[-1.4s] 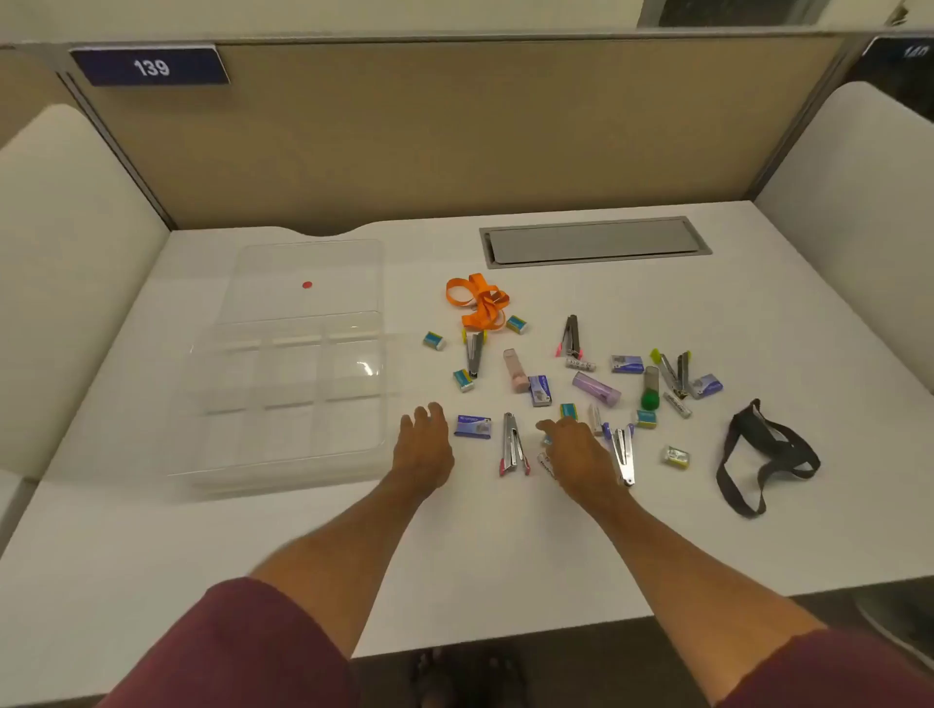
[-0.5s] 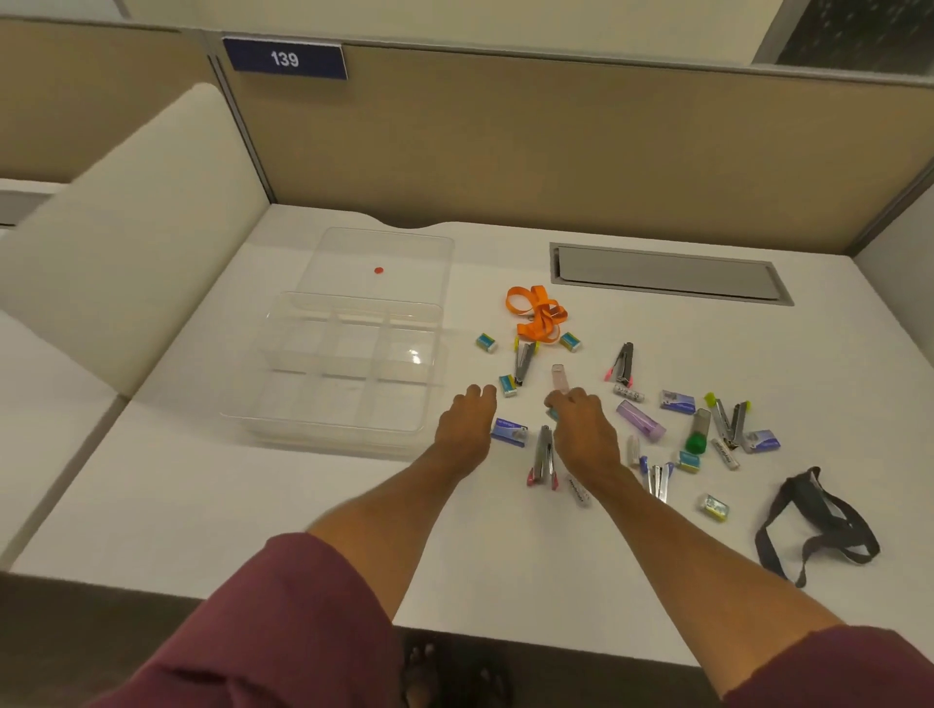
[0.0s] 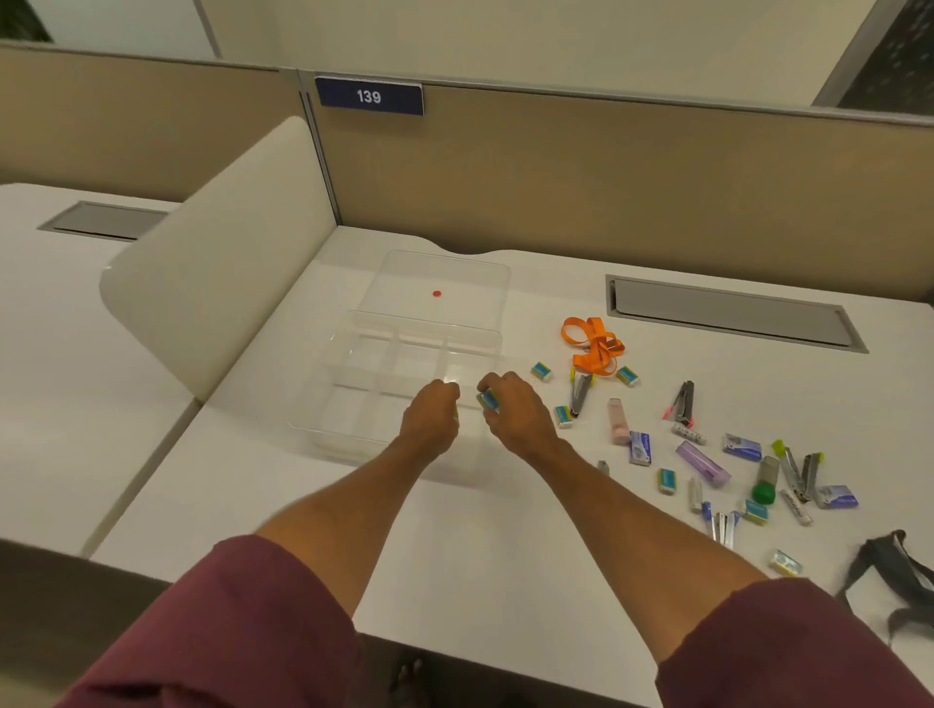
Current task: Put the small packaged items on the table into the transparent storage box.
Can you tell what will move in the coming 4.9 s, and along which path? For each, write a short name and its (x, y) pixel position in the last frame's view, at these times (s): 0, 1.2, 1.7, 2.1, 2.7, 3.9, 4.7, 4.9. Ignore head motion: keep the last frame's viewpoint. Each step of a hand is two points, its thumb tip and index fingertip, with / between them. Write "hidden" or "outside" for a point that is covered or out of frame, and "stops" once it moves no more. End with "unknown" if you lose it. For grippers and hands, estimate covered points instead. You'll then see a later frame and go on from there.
small teal packet: (487, 399) (468, 424) stops
small teal packet: (562, 416) (562, 416) (562, 416) (572, 423) (546, 403) hidden hidden hidden
small teal packet: (667, 480) (667, 480) (644, 455) (625, 434) (597, 402) hidden hidden hidden
small teal packet: (541, 371) (541, 371) (541, 371) (541, 371) (541, 371) (541, 371) (520, 367) (513, 366)
left hand: (453, 415)/(453, 396) (560, 431)/(560, 400) (580, 440)/(565, 406) (566, 431)/(565, 414) (545, 414)/(541, 380) (498, 387)/(502, 362) (540, 381)/(543, 372) (542, 379)/(544, 372)
right hand: (488, 405)/(483, 385) (595, 449)/(605, 423) (665, 482)/(664, 464) (678, 472)/(673, 453) (586, 404)/(586, 388) (527, 392)/(536, 381) (628, 377)/(631, 367) (630, 382)/(631, 369)

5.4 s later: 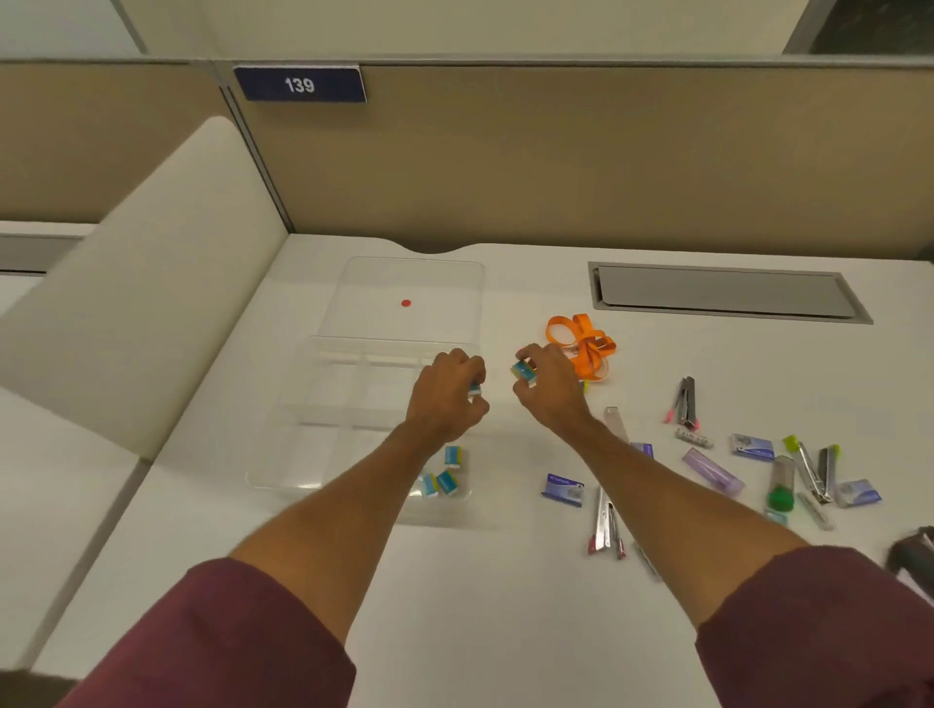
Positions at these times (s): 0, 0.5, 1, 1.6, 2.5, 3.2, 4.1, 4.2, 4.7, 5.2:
small teal packet: (476, 388) (418, 454) hidden hidden hidden hidden hidden hidden hidden hidden
small teal packet: (524, 372) (440, 440) hidden hidden hidden hidden hidden hidden hidden hidden
small teal packet: (776, 517) (776, 517) (776, 517) hidden hidden (631, 437) (428, 462) hidden hidden hidden
small yellow-green packet: (810, 580) (810, 580) (810, 580) (824, 572) (843, 561) (661, 441) (445, 466) hidden hidden hidden
left hand: (481, 397)/(478, 381) (420, 450)/(419, 426) (473, 442)/(474, 410) (705, 524)/(710, 487) (779, 538)/(784, 521) (625, 444)/(630, 423) (422, 457)/(430, 428) (437, 453)/(442, 426) (544, 485)/(550, 457) (581, 507)/(588, 484)
right hand: (518, 382)/(520, 357) (440, 448)/(436, 420) (494, 443)/(502, 418) (753, 545)/(760, 519) (836, 571)/(834, 537) (657, 449)/(653, 417) (443, 468)/(449, 443) (456, 459)/(461, 438) (594, 503)/(601, 481) (665, 507)/(668, 490)

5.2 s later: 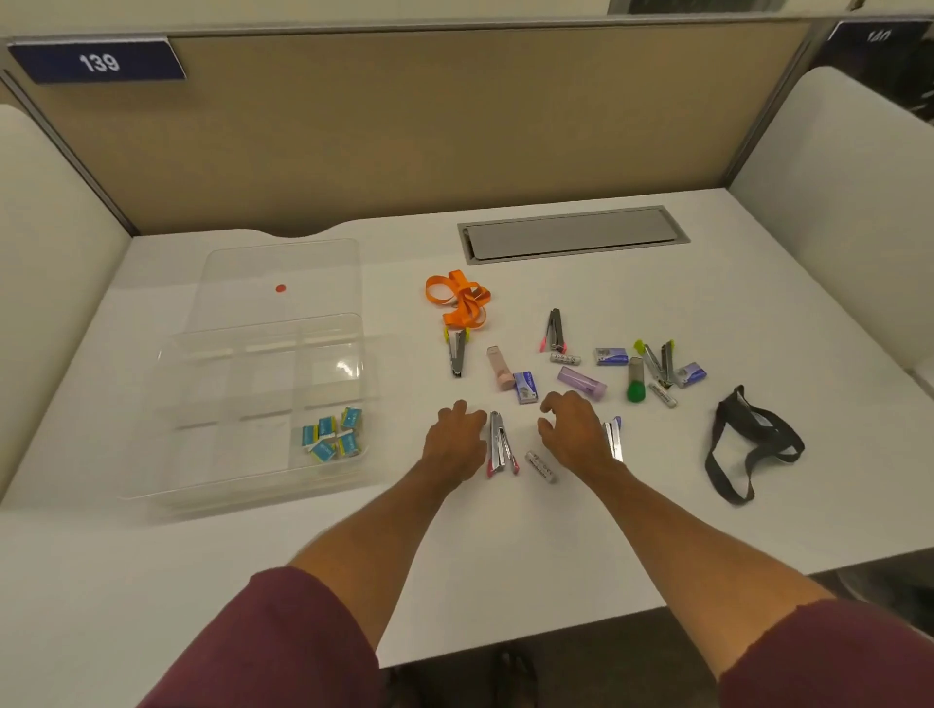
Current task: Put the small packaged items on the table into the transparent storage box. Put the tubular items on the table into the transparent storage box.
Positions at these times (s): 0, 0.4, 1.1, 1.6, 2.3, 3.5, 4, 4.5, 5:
blue staple box: hidden hidden (376, 391) (258, 438) (249, 442) stops
blue staple box: (525, 387) (523, 384) (453, 363) (278, 413) (269, 427) stops
blue staple box: (611, 356) (611, 356) (611, 356) (611, 356) (611, 356) (623, 360) (616, 347) (533, 332) (304, 395)
blue staple box: (689, 374) (689, 374) (689, 374) (689, 374) (689, 374) (690, 373) (691, 377) (598, 327) (334, 388)
left hand: (475, 437)/(479, 417) (458, 436)/(470, 414) (373, 409)/(368, 388) (267, 453)/(237, 402) (331, 397)/(325, 369) (610, 366)/(624, 347) (601, 347)/(616, 336) (517, 340)/(527, 318) (290, 407)/(300, 381)
right hand: (543, 417)/(545, 403) (520, 395)/(534, 375) (442, 384)/(455, 347) (266, 429)/(276, 399) (354, 398)/(366, 383) (701, 375)/(703, 361) (694, 379)/(704, 378) (580, 337)/(584, 329) (318, 402)/(321, 387)

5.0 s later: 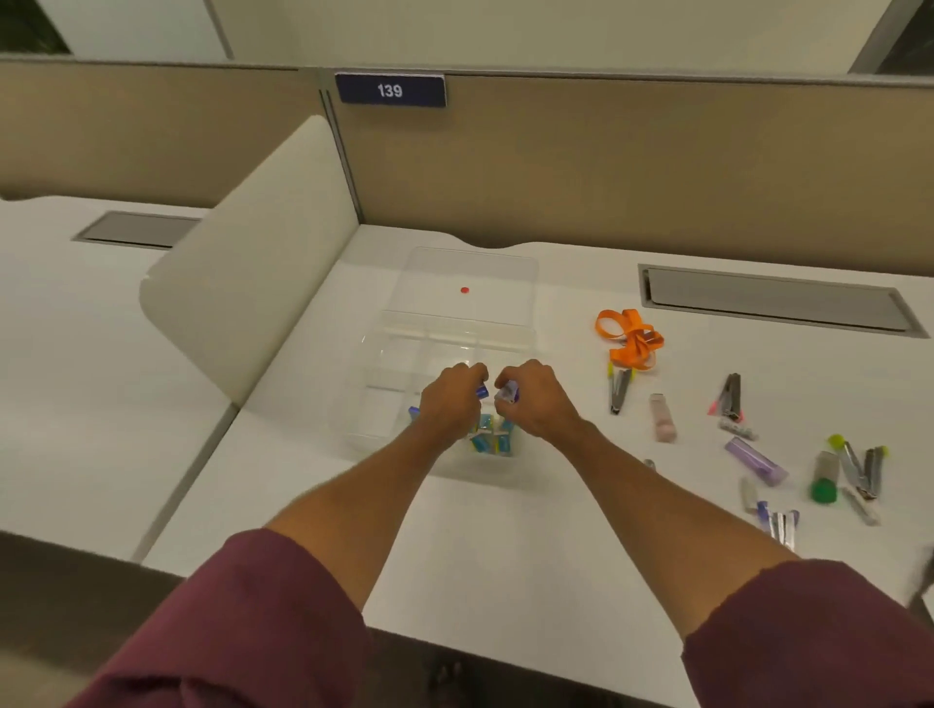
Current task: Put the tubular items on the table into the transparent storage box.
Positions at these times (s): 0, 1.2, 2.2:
left hand: (469, 396)/(481, 377) (575, 451)/(579, 423) (696, 503)/(711, 499)
right hand: (497, 400)/(499, 387) (598, 463)/(612, 434) (748, 489)/(745, 473)

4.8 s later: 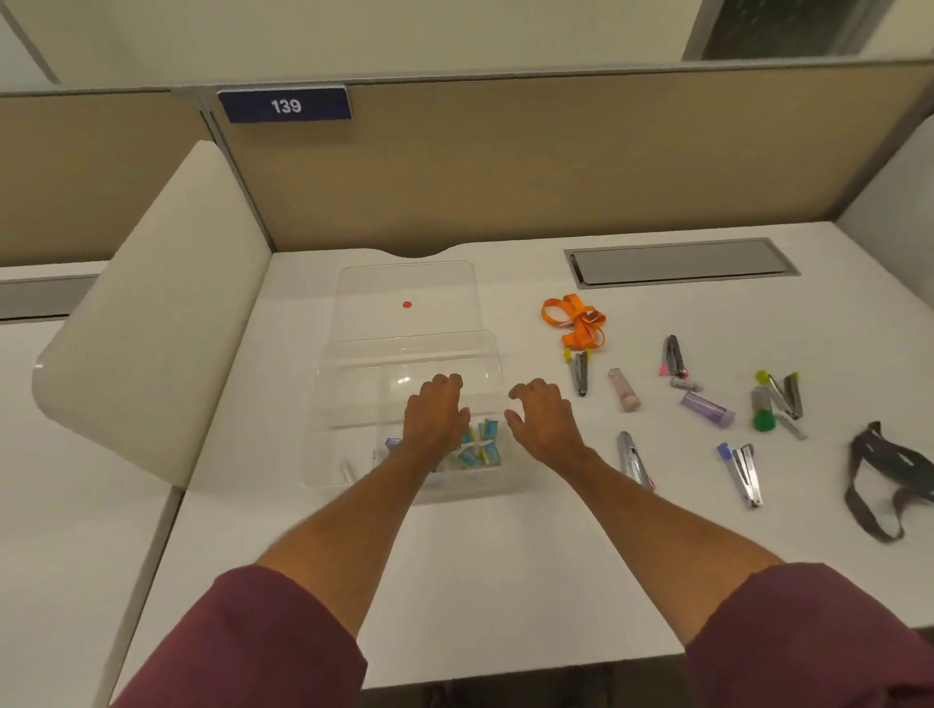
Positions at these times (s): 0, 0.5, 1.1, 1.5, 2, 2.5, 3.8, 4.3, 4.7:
small white battery: (684, 384) (684, 384) (691, 382) (723, 378) (835, 404) (853, 420) (454, 396) (363, 426) hidden
small white battery: (790, 425) (790, 425) (790, 425) (795, 430) (803, 436) hidden (413, 387) (347, 451) hidden
left hand: (465, 404)/(457, 384) (631, 410)/(621, 390) (685, 407)/(671, 380) (708, 396)/(699, 375) (793, 421)/(803, 419) (791, 443)/(808, 435) (409, 387)/(403, 391) (342, 454)/(336, 451) (321, 445)/(327, 444)
right hand: (509, 408)/(512, 392) (690, 409)/(685, 400) (714, 385)/(703, 383) (750, 385)/(735, 376) (854, 417)/(840, 404) (868, 432)/(860, 420) (474, 401)/(460, 396) (376, 428)/(366, 426) (348, 441)/(358, 431)

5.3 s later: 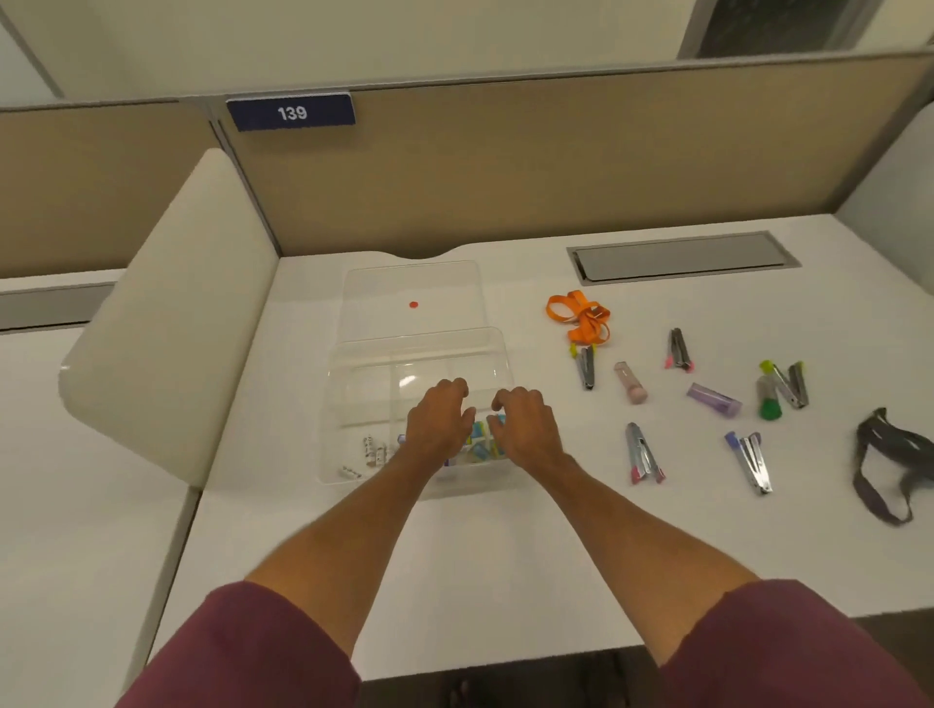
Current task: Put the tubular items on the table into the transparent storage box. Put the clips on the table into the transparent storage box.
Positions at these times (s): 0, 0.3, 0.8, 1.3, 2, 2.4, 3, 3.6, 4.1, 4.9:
pink tube: (630, 382) (630, 382) (630, 382) (629, 368) (485, 330) (456, 361) (455, 378) stops
purple tube: (714, 399) (714, 399) (714, 399) (704, 396) (525, 331) (481, 346) (478, 361) (476, 376) stops
tube with green cap: (769, 399) (769, 399) (769, 399) (769, 399) (769, 399) (769, 399) (769, 399) (769, 399) (704, 380) (601, 350)
left hand: (476, 405)/(467, 390) (573, 411)/(563, 393) (663, 407)/(654, 381) (645, 396)/(646, 389) (499, 356)/(501, 346) (475, 379)/(476, 357) (525, 347)/(519, 326) (700, 401)/(676, 363) (716, 426)/(686, 380) (594, 369)/(565, 332)
right hand: (495, 410)/(500, 399) (599, 409)/(605, 398) (717, 403)/(715, 392) (732, 401)/(715, 386) (532, 344)/(531, 323) (490, 349)/(491, 354) (540, 355)/(544, 345) (735, 384)/(734, 371) (764, 399)/(760, 388) (602, 351)/(597, 338)

